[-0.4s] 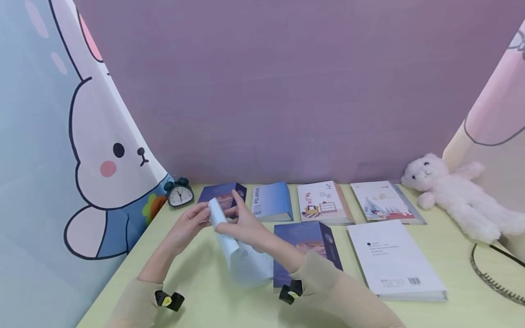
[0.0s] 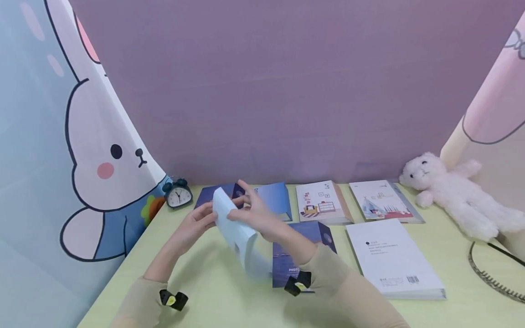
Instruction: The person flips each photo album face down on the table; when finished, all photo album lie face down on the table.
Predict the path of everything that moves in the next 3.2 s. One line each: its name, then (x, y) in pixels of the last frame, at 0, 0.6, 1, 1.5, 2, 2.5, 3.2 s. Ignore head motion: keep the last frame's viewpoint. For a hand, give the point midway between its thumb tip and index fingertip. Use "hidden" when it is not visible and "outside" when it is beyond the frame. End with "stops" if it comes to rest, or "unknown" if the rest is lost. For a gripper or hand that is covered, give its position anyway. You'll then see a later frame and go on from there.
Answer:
light blue photo album: (239, 235) (237, 237) (235, 247) (227, 253) (222, 254) stops
left hand: (218, 209) (216, 218) (221, 221) (224, 225) (222, 228) (213, 237) (205, 243)
right hand: (231, 197) (253, 191) (254, 207) (258, 227) (256, 238) (255, 247) (256, 248)

